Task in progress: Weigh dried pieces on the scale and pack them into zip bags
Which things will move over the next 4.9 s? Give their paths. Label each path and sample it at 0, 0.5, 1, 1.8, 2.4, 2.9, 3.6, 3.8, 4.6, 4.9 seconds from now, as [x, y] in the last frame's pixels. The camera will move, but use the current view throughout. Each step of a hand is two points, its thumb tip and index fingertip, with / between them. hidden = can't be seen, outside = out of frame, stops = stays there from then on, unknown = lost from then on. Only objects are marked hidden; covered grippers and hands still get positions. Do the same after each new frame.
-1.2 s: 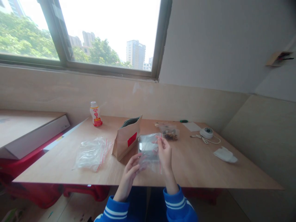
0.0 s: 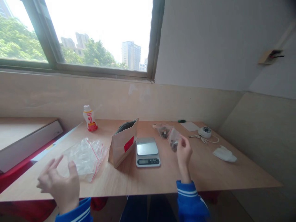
clear zip bag with red seal: [175, 141] [162, 174] [132, 160] [130, 163] [160, 166] [148, 166] [139, 165] [139, 165] [135, 164] [134, 165]
dark and tan dried pieces: hidden hidden hidden hidden hidden hidden hidden hidden [147, 141] [127, 124]
left hand: [77, 161]/[65, 156] [151, 175]/[154, 171] [148, 173]/[143, 167] [140, 169]/[140, 175] [146, 175]/[145, 189] unknown
right hand: [180, 140]/[179, 136] [173, 157]/[169, 157] [142, 166]/[141, 164] [141, 171]/[140, 175] [178, 158]/[177, 158] [162, 159]/[162, 156] [144, 170]/[142, 160] [144, 169]/[142, 159] [145, 141]/[147, 134] [124, 123]/[123, 119]

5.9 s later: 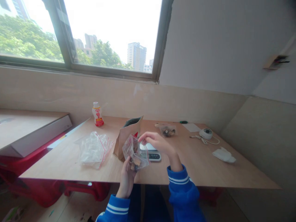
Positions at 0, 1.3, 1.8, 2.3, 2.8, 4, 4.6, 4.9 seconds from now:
brown and tan dried pieces: hidden [148, 151] [145, 118] [132, 123] hidden hidden hidden hidden
left hand: [130, 156]/[135, 151] [138, 159]/[136, 153] [138, 160]/[136, 154] [137, 160]/[136, 154] [136, 164]/[136, 153] [137, 162]/[136, 157] stops
right hand: [146, 138]/[138, 141] [143, 157]/[142, 151] [146, 120]/[148, 117] [133, 123]/[131, 124] [149, 135]/[145, 137] [141, 166]/[139, 157] [143, 152]/[139, 153] [141, 158]/[140, 154]

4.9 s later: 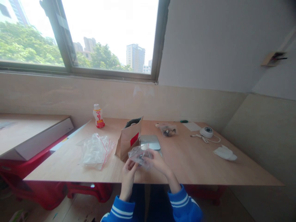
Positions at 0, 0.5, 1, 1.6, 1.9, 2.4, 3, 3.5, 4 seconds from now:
clear zip bag with red seal: [140, 158] [138, 156] [136, 155] [145, 156] [146, 159] [114, 168] [94, 150] stops
dark dried piece: [142, 157] [150, 127] [133, 123] hidden hidden hidden hidden hidden hidden
left hand: [140, 161]/[138, 156] [137, 161]/[136, 157] [134, 161]/[134, 157] [139, 164]/[140, 156] [136, 162]/[138, 156] [104, 155]/[106, 155] [85, 143]/[78, 141] [124, 151]/[116, 145] [116, 154]/[116, 153]
right hand: [142, 158]/[141, 154] [153, 127]/[154, 125] [138, 122]/[134, 123] [147, 144]/[148, 145] [149, 145]/[150, 147] [135, 152]/[134, 152] [128, 123]/[126, 128] [163, 127]/[161, 125] [171, 132]/[170, 130]

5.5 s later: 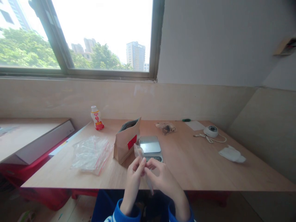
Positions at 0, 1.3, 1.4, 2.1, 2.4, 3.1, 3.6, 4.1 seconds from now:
clear zip bag with red seal: [143, 163] [151, 156] [149, 155] [145, 156] [143, 155] [140, 160] [141, 161] [142, 155]
pale and dark dried pieces: hidden hidden hidden hidden [150, 155] [128, 119] hidden hidden
left hand: [147, 160]/[143, 169] [144, 159]/[149, 153] [144, 159]/[147, 153] [139, 159]/[140, 154] [137, 157]/[140, 153] [131, 157]/[135, 153] [132, 157]/[135, 153] [133, 162]/[136, 152]
right hand: [145, 167]/[144, 173] [165, 149]/[164, 149] [164, 151]/[164, 148] [148, 163]/[148, 152] [149, 158]/[150, 151] [132, 123]/[131, 115] [132, 131]/[129, 120] [155, 143]/[155, 143]

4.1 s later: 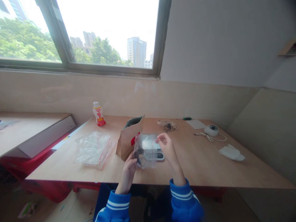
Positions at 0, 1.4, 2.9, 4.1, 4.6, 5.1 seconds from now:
clear zip bag with red seal: [146, 151] [143, 146] [145, 148] [143, 149] [114, 147] [96, 149]
left hand: [137, 157]/[139, 148] [140, 155]/[139, 150] [141, 156]/[141, 149] [138, 157]/[139, 150] [100, 158]/[102, 148] [87, 145]/[79, 138]
right hand: [158, 140]/[158, 140] [155, 142]/[157, 139] [149, 154]/[146, 150] [149, 132]/[148, 133] [165, 131]/[162, 132] unknown

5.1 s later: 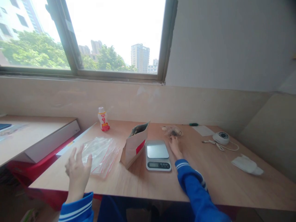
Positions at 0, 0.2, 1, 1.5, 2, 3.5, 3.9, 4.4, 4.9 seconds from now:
clear zip bag of dried pieces: [174, 133] [174, 133] [180, 165] [166, 166] [163, 165] [165, 165] [162, 167] [163, 168] [160, 167]
left hand: [91, 153]/[84, 145] [106, 155]/[107, 147] [151, 163]/[151, 156] [160, 166]/[157, 168] [160, 166]/[157, 171] [152, 167]/[160, 161] [154, 168]/[152, 157] [155, 169]/[155, 161] [151, 168]/[152, 159]

